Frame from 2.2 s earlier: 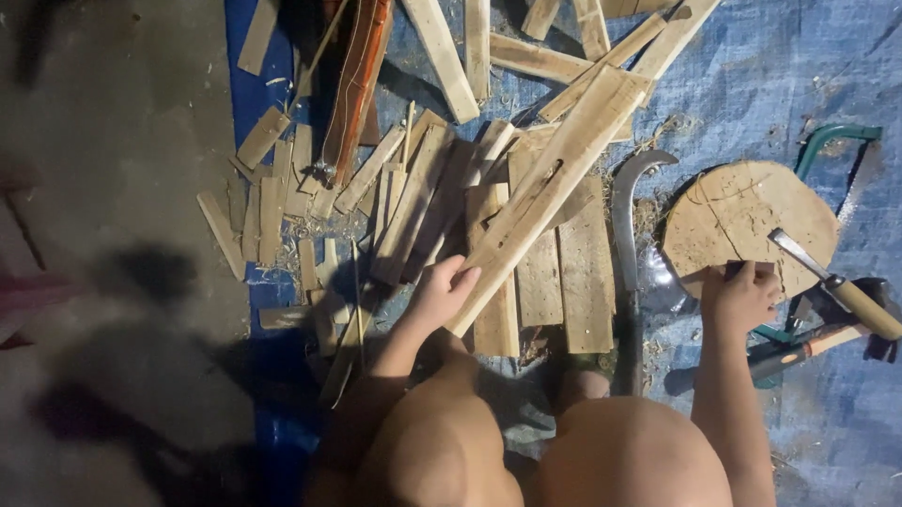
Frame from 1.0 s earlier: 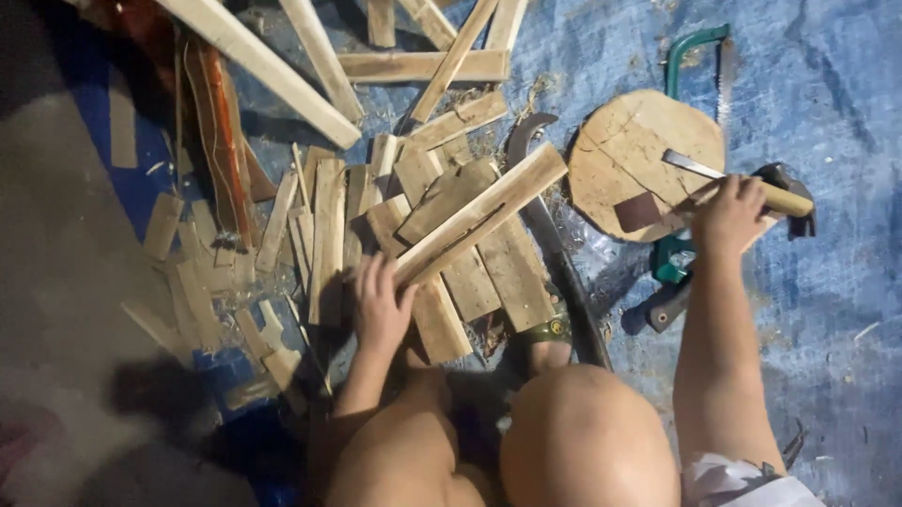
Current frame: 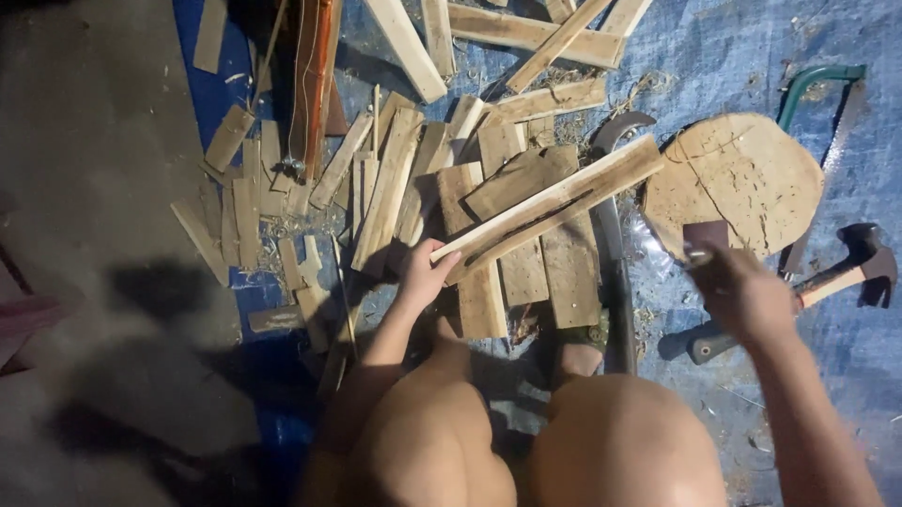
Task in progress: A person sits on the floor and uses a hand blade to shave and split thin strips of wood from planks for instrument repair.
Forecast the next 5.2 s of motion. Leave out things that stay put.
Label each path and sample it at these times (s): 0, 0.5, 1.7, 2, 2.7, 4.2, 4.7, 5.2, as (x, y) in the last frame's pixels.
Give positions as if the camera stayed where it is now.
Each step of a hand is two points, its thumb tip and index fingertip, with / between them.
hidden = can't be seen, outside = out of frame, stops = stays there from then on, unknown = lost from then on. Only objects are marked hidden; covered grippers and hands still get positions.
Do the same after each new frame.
long wooden plank with a slot: (547, 207) (550, 201) (566, 224) (564, 224) (581, 224) (602, 245) (592, 240) (593, 237)
chisel with a wooden handle: (712, 262) (593, 262) (669, 242) (653, 227) (665, 239) (644, 248) (691, 253) (674, 252)
left hand: (457, 256)/(446, 254) (472, 265)/(463, 265) (485, 292)/(464, 290) (483, 292)/(468, 278) (497, 280)/(523, 245) (540, 288)/(549, 254) (535, 283)/(543, 247) (533, 283)/(544, 248)
right hand: (700, 279)/(702, 242) (603, 278)/(592, 250) (683, 246)/(670, 239) (675, 243)/(674, 236) (675, 253)/(670, 243) (685, 259)/(681, 261) (721, 275)/(699, 266) (694, 262)/(707, 260)

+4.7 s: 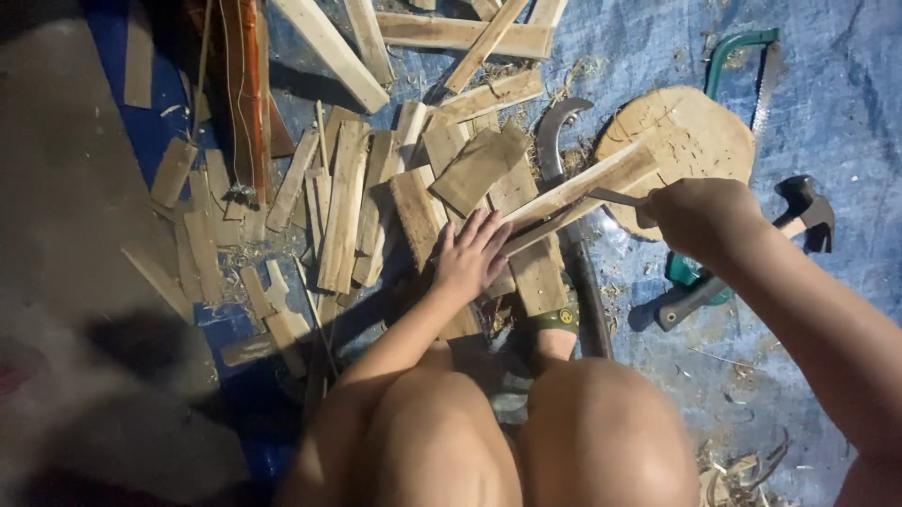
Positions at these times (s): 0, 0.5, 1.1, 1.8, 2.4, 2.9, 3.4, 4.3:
long wooden plank with a slot: (555, 207) (557, 203) (556, 202) (561, 198) (560, 209) (563, 212) (561, 215) (526, 196)
chisel with a wooden handle: (648, 206) (633, 207) (632, 215) (592, 210) (593, 226) (621, 241) (637, 237) (635, 233)
left hand: (506, 257)/(509, 220) (505, 257)/(510, 221) (508, 258)/(513, 222) (508, 257)/(513, 220) (506, 261)/(513, 225) (509, 264)/(514, 225) (506, 263)/(511, 224) (474, 228)/(462, 232)
right hand: (678, 222)/(657, 216) (652, 213)/(664, 210) (665, 230)/(659, 228) (611, 222)/(608, 225) (611, 237)/(603, 231) (645, 261)/(627, 231) (670, 254)/(666, 239) (646, 261)/(640, 223)

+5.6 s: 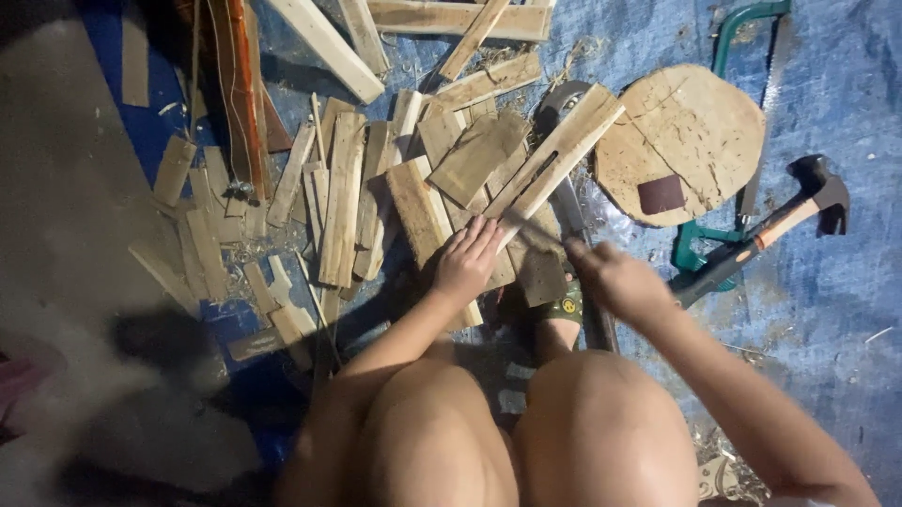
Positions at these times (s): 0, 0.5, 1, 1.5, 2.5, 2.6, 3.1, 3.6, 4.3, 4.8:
long wooden plank with a slot: (538, 176) (541, 178) (541, 181) (538, 183) (543, 208) (549, 200) (565, 197) (570, 196) (561, 200) (577, 200)
chisel with a wooden handle: (569, 249) (577, 238) (584, 238) (580, 239) (659, 247) (652, 248) (629, 241) (632, 232) (594, 228) (622, 226)
left hand: (494, 247)/(502, 228) (498, 247)/(497, 232) (493, 214)/(485, 212) (526, 177)/(509, 120) (483, 240)/(487, 227) (488, 248)/(494, 229) (503, 242)/(506, 213) (513, 245)/(519, 214) stops
right hand: (592, 276)/(568, 247) (595, 269)/(584, 238) (598, 268)/(588, 238) (594, 273)/(585, 237) (654, 273)/(673, 266) (653, 275)/(665, 271) (633, 260)/(633, 236) (631, 246)/(637, 233) (623, 251)/(633, 252) (645, 234)/(641, 237)

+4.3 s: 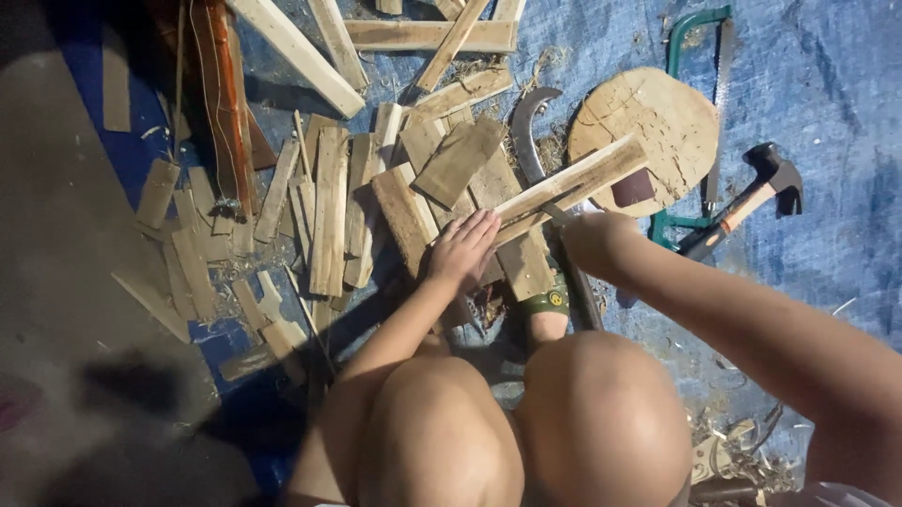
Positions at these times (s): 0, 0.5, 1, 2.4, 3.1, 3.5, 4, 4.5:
long wooden plank with a slot: (543, 201) (557, 201) (551, 192) (554, 198) (553, 194) (556, 196) (565, 201) (567, 207)
chisel with a wooden handle: (575, 225) (601, 222) (604, 225) (622, 232) (582, 235) (605, 239) (619, 225) (608, 219)
left hand: (497, 245)/(501, 218) (502, 247)/(506, 217) (502, 245)/(504, 215) (508, 246)/(510, 215) (506, 245)/(508, 214) (503, 246)/(509, 211) (506, 244)/(506, 199) (505, 241)/(502, 199)
right hand: (603, 246)/(612, 246) (622, 228)/(619, 232) (600, 235)/(622, 242) (623, 242)/(632, 252) (616, 255)/(616, 251) (631, 254)/(616, 234) (649, 239)/(641, 229) (619, 222)/(612, 196)

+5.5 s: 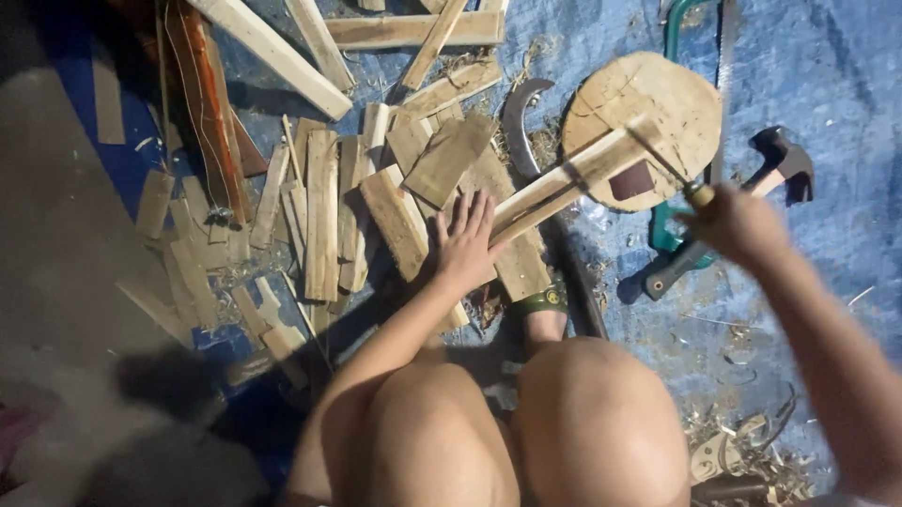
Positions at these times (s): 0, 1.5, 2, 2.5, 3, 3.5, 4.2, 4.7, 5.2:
long wooden plank with a slot: (555, 186) (561, 211) (536, 152) (482, 178) (491, 172) (494, 174) (487, 184) (483, 179) (480, 188)
chisel with a wooden handle: (695, 192) (569, 158) (582, 116) (593, 190) (552, 274) (550, 284) (518, 217) (516, 211) (546, 217)
left hand: (508, 241)/(488, 198) (459, 194)/(474, 126) (480, 145)/(467, 115) (452, 229)/(436, 231) (462, 256)/(443, 248) (478, 263)/(468, 252) (482, 260)/(471, 241) (478, 255)/(468, 242) (467, 263)/(459, 250)
right hand: (678, 219)/(709, 222) (564, 206)/(566, 182) (579, 150)/(582, 130) (567, 203)/(581, 209) (536, 258)/(534, 254) (525, 243)/(528, 246) (504, 196)/(512, 202) (497, 191)/(504, 210) (523, 195)/(529, 217)

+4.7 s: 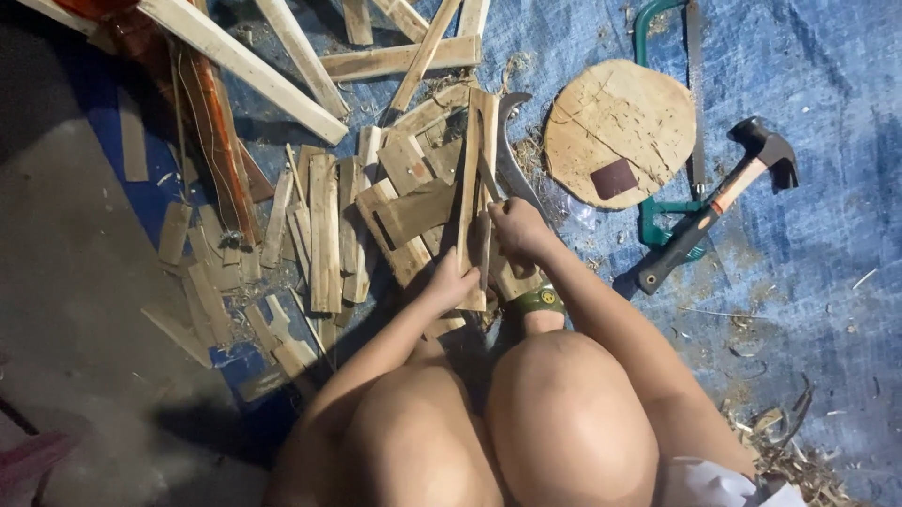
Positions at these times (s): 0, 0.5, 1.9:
long wooden plank with a slot: (475, 199) (471, 207) (507, 207)
chisel with a wooden handle: (506, 225) (534, 229) (575, 197)
left hand: (477, 271)/(467, 260) (465, 280)/(458, 268) (463, 250)/(445, 208)
right hand: (485, 209)/(495, 226) (510, 210)/(519, 230) (694, 186)/(596, 170)

